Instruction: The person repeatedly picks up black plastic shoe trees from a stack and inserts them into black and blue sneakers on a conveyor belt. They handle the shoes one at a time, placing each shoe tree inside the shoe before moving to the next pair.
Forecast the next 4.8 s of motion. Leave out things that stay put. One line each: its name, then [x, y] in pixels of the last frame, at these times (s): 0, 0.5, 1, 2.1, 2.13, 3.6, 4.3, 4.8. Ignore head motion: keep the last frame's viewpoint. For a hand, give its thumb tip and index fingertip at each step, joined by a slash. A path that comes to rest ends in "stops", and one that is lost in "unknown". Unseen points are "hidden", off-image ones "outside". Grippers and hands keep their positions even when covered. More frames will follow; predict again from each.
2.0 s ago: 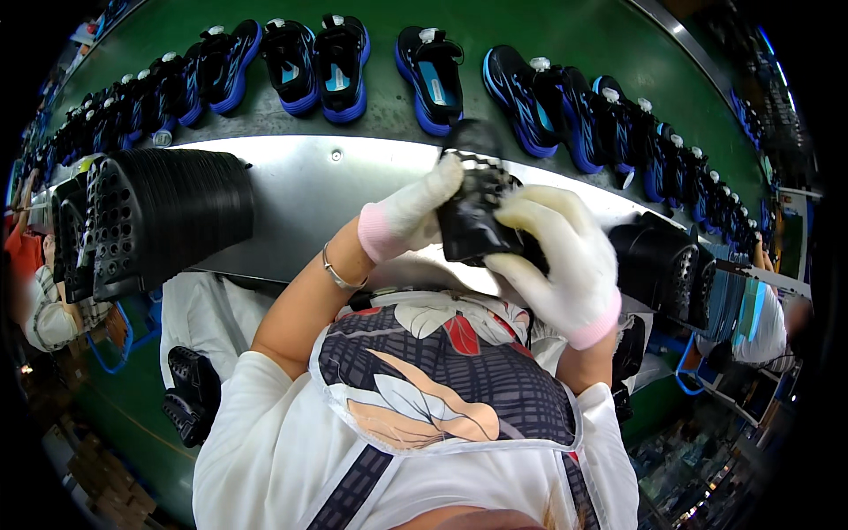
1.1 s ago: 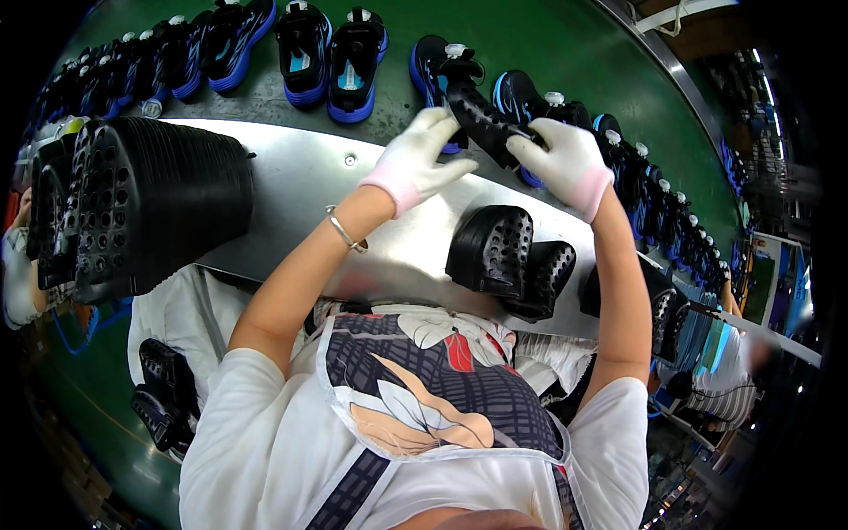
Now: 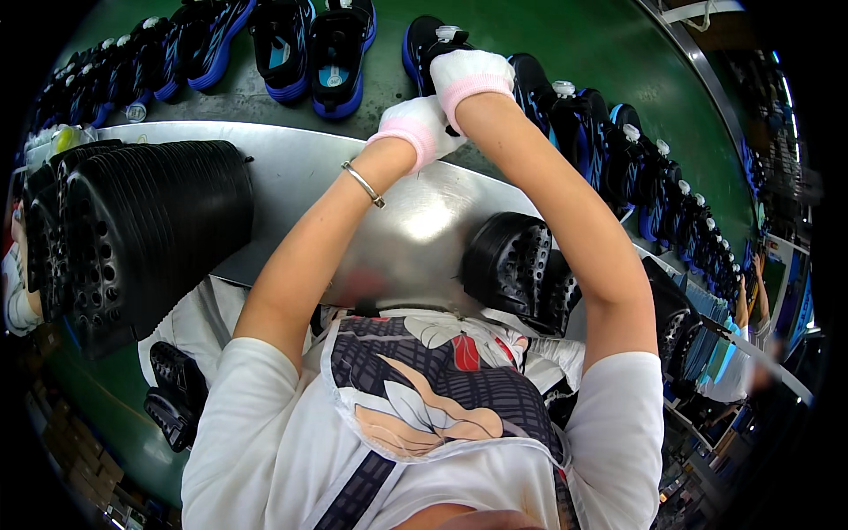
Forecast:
black perforated plastic shoe tree: [563, 289] [563, 289] [565, 265] [513, 222] [514, 221] [505, 93] hidden hidden
black and blue sneaker: [432, 56] [417, 75] [409, 87] stops
black and blue sneaker: [531, 90] [531, 90] [531, 90] [531, 90] [531, 90] [480, 83] [469, 80] [463, 89]
left hand: [465, 134]/[446, 126] [427, 104]/[413, 83] [471, 159]/[478, 133] [508, 153]/[521, 149] [507, 152]/[519, 149] [507, 162]/[502, 144] [487, 151]/[481, 140] [452, 87]/[425, 56]
right hand: [462, 105]/[454, 84] [492, 142]/[499, 140] [521, 292]/[543, 266] [490, 285]/[526, 240] [489, 280]/[526, 239] [500, 108]/[516, 114] [491, 107]/[496, 104] [465, 94]/[487, 89]

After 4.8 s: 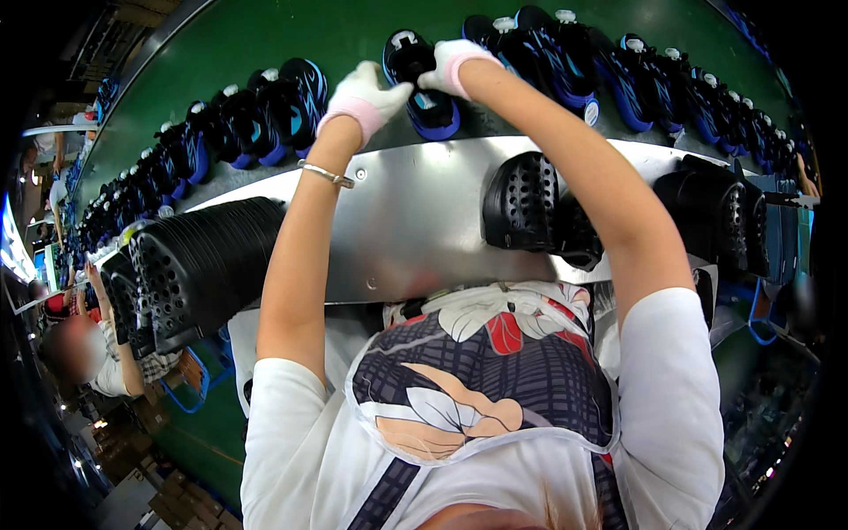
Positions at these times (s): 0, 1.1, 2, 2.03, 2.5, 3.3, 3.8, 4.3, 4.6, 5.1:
black perforated plastic shoe tree: [578, 232] [578, 232] [600, 203] [602, 203] [483, 174] [460, 90] [424, 69] hidden hidden hidden
black and blue sneaker: [302, 103] [282, 100] [265, 119] stops
black and blue sneaker: [420, 83] [352, 95] stops
black and blue sneaker: [493, 40] [493, 40] [445, 74] [445, 74] [427, 72] [406, 70] [406, 66] [398, 72] [394, 73] [373, 106]
left hand: [404, 87]/[374, 74] [350, 75]/[334, 77] [479, 109]/[464, 98] [477, 110]/[463, 94] [464, 127]/[520, 129] [488, 134]/[469, 105] [483, 123]/[471, 119] [477, 118]/[464, 124] [472, 118]/[454, 112] [397, 109]/[377, 88]
right hand: [419, 86]/[443, 73] [565, 149]/[569, 147] [586, 254]/[604, 227] [590, 255]/[608, 228] [518, 243]/[525, 195] [498, 84]/[530, 91] [436, 88]/[459, 86] [441, 91]/[448, 84] [446, 90]/[437, 78] [566, 219]/[573, 204]

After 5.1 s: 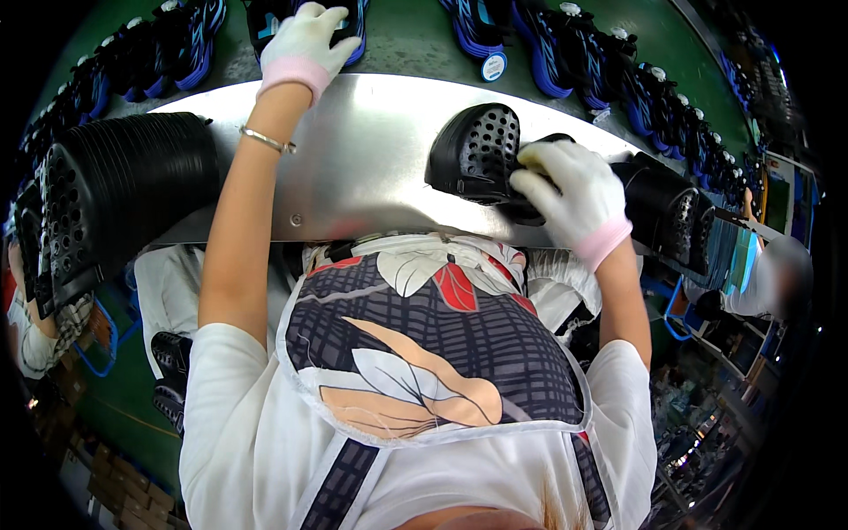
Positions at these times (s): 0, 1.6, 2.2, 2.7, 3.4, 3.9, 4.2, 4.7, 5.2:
black perforated plastic shoe tree: [541, 172] [495, 59] outside hidden hidden hidden hidden hidden hidden
black perforated plastic shoe tree: hidden hidden [560, 184] [560, 184] [560, 184] [554, 171] [553, 179] [497, 106] [503, 59]
black and blue sneaker: [338, 26] outside stops
black and blue sneaker with round tag: [474, 26] [474, 26] outside outside [430, 4] [350, 4] outside stops
left hand: [357, 37]/[341, 13] [473, 24]/[471, 26] [480, 59]/[470, 41] [460, 67]/[460, 57] [450, 60]/[441, 43] [356, 33]/[348, 15] [395, 17]/outside [498, 66]/[511, 79] [477, 40]/[484, 31]
right hand: [521, 176]/[529, 163] [512, 91]/[536, 95] [481, 6]/[492, 13] [447, 16]/[467, 18] [469, 27]/[473, 29] [539, 206]/[559, 189] [546, 214]/[568, 197] [506, 168]/[532, 129] [501, 108]/[521, 111]

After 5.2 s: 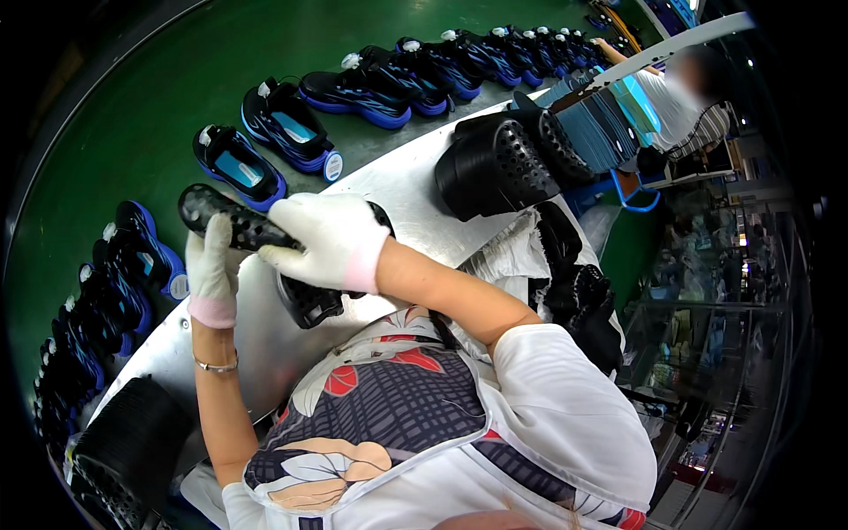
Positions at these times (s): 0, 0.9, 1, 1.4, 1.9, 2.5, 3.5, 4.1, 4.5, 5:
black perforated plastic shoe tree: [238, 223] [225, 176] [224, 175] hidden hidden hidden hidden hidden hidden hidden
black perforated plastic shoe tree: hidden [381, 249] [381, 249] [381, 249] [381, 249] [381, 249] [298, 260] [285, 222] [289, 145] hidden
black and blue sneaker: [238, 166] [221, 166] [220, 165] [218, 167] [215, 169] [199, 226] [156, 240] stops
black and blue sneaker with round tag: [288, 126] [288, 126] [288, 126] [288, 126] [288, 126] [288, 126] [288, 126] [288, 126] [239, 152] [242, 151]
left hand: [224, 217]/[233, 192] [275, 199]/[268, 192] [276, 198]/[270, 193] [276, 203]/[270, 199] [275, 208]/[268, 201] [206, 241]/[200, 217] [250, 216]/[294, 200] [228, 180]/[249, 183] [299, 204]/[274, 171] [295, 195]/[279, 174]
right hand: [272, 251]/[294, 231] [247, 156]/[285, 145] [248, 156]/[281, 140] [236, 178]/[252, 167] [256, 181]/[244, 171] [341, 255]/[345, 244] [340, 303]/[337, 259] [303, 252]/[307, 224] [299, 150]/[320, 138] [269, 146]/[276, 142]

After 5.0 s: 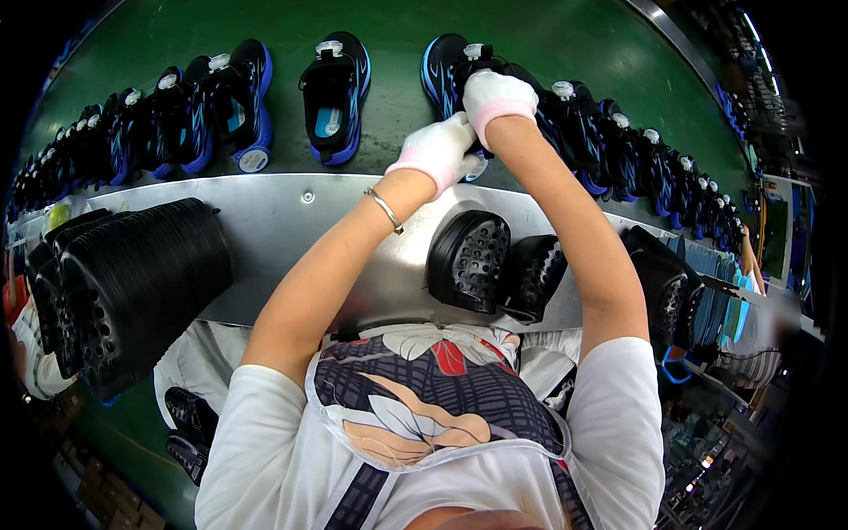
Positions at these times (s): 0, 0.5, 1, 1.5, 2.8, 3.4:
black perforated plastic shoe tree: [535, 276] [535, 276] [535, 276] [535, 276] [535, 276] [457, 202]
black and blue sneaker with round tag: [453, 82] [447, 84] [437, 80] [387, 79] [368, 90] [368, 90]
black and blue sneaker: [530, 93] [530, 93] [530, 93] [530, 93] [462, 101] [429, 105]
left hand: [476, 161]/[472, 130] [468, 156]/[465, 142] [459, 149]/[456, 134] [399, 130]/[399, 108] [461, 164]/[466, 124] [468, 194]/[483, 176]
right hand: [483, 100]/[487, 100] [464, 100]/[468, 95] [460, 99]/[460, 90] [481, 194]/[492, 189] [532, 320]/[551, 305] [479, 268]/[499, 224]

